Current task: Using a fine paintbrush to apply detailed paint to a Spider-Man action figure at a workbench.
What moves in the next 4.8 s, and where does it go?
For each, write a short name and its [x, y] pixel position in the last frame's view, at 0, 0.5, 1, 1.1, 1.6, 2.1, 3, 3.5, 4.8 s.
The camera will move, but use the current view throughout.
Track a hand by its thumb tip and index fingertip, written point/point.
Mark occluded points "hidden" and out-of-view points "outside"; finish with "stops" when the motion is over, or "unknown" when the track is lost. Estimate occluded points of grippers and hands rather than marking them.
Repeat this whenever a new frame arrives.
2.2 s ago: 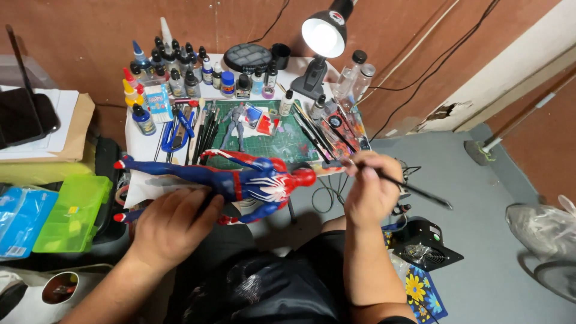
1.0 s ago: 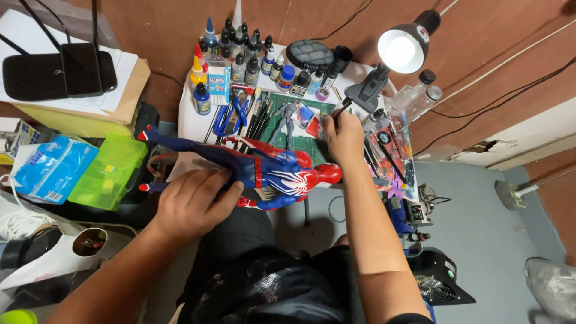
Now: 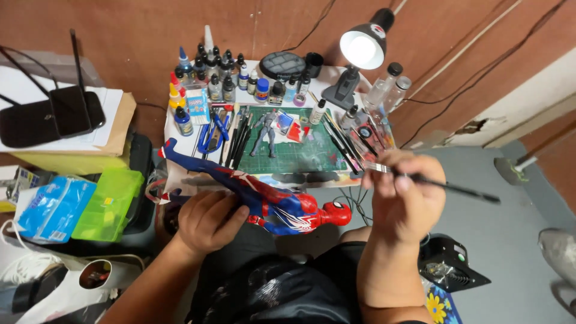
Spider-Man action figure: [262, 200] [263, 195] [269, 189] [271, 193] [271, 187] [266, 175] [279, 183] [280, 188] [287, 190]
fine black paintbrush: [428, 182] [438, 254] [442, 236] [441, 233] [436, 219] [451, 221] [448, 219] [440, 216] [433, 216]
left hand: [235, 199]/[252, 204] [237, 198]/[246, 206] [249, 200]/[254, 199] [254, 203]/[255, 200] [251, 198]/[253, 195] [244, 198]/[246, 179] [274, 214]/[266, 184] [281, 220]/[269, 189] [281, 218]/[274, 188]
right hand: [398, 176]/[401, 166] [395, 246]/[393, 238] [409, 233]/[409, 221] [408, 230]/[408, 219] [409, 216]/[408, 206] [422, 210]/[425, 203] [408, 196]/[411, 192] [402, 194]/[404, 191] [395, 195]/[399, 192]

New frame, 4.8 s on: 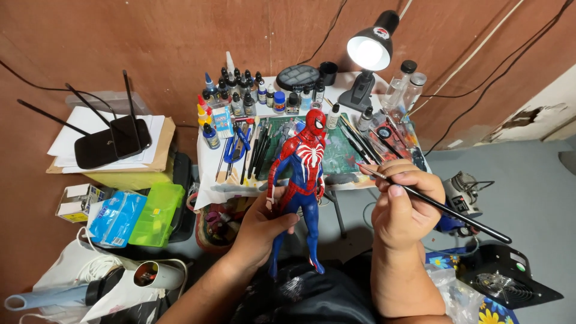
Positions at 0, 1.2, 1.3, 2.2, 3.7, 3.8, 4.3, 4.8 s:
Spider-Man action figure: [301, 191] [306, 188] [306, 188] [302, 181] [271, 179] [270, 180] [276, 184] [280, 184]
fine black paintbrush: [434, 203] [431, 211] [432, 212] [447, 211] [356, 132] [350, 130] [341, 129] [372, 135]
left hand: [296, 217]/[289, 189] [310, 210]/[299, 184] [310, 210]/[300, 185] [296, 195]/[303, 176] [266, 181]/[279, 184] [266, 182]/[277, 183] [265, 191]/[278, 187] [271, 189]/[283, 187]
right hand: [395, 186]/[399, 183] [394, 196]/[399, 194] [394, 197]/[400, 195] [413, 198]/[419, 197] [339, 132]/[338, 130] [333, 132]/[333, 129] [327, 132]/[326, 130] [346, 135]/[346, 134]

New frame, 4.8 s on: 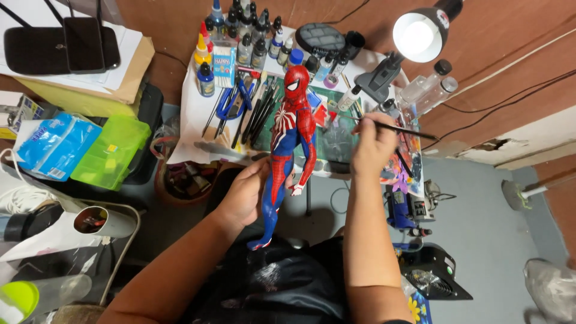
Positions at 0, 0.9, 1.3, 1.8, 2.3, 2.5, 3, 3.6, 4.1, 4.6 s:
Spider-Man action figure: [282, 157] [305, 167] [305, 167] [305, 170] [304, 174] [304, 172] [303, 169] [303, 167] [301, 166] [313, 178]
fine black paintbrush: [394, 129] [410, 249] [408, 248] [420, 230] [420, 235] [420, 233] [411, 250] [407, 258] [406, 261] [426, 241]
left hand: [271, 162]/[284, 162] [300, 172]/[310, 174] [296, 165]/[310, 167] [284, 168]/[297, 153] [285, 169]/[295, 153] [284, 170]/[295, 155] [293, 172]/[310, 171] [293, 171]/[308, 175] [293, 169]/[307, 173] [292, 178]/[306, 168]
right hand: [366, 120]/[366, 119] [371, 219]/[375, 216] [371, 217]/[374, 213] [389, 207]/[393, 205] [386, 210]/[390, 208] [383, 210]/[387, 208] [372, 224]/[374, 219] [363, 236]/[361, 228] [365, 239]/[363, 231] [393, 209]/[395, 205]

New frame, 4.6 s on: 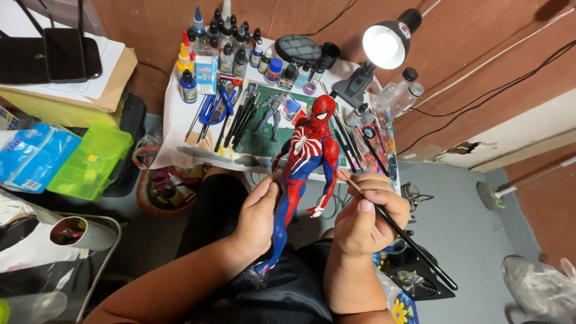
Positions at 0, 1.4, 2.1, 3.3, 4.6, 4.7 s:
fine black paintbrush: [396, 229] [379, 220] [378, 221] [377, 220] [393, 201] [395, 200]
right hand: [366, 201]/[368, 198] [352, 186]/[351, 183] [348, 185]/[349, 183] [350, 184]/[350, 182] [367, 179]/[368, 180] [368, 178]/[370, 178]

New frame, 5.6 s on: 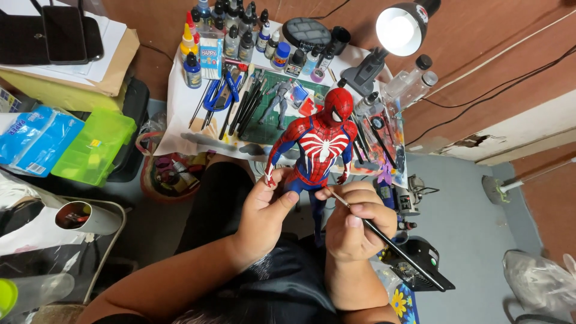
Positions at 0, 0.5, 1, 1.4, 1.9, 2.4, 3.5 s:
fine black paintbrush: [384, 238] [373, 249] [372, 256] [364, 254] [370, 245] [370, 238] [354, 238]
right hand: [352, 215]/[354, 212] [346, 219]/[348, 216] [340, 220]/[341, 216] [331, 213]/[331, 211] [332, 210]/[332, 207] [335, 201]/[336, 199] [324, 194]/[324, 189]

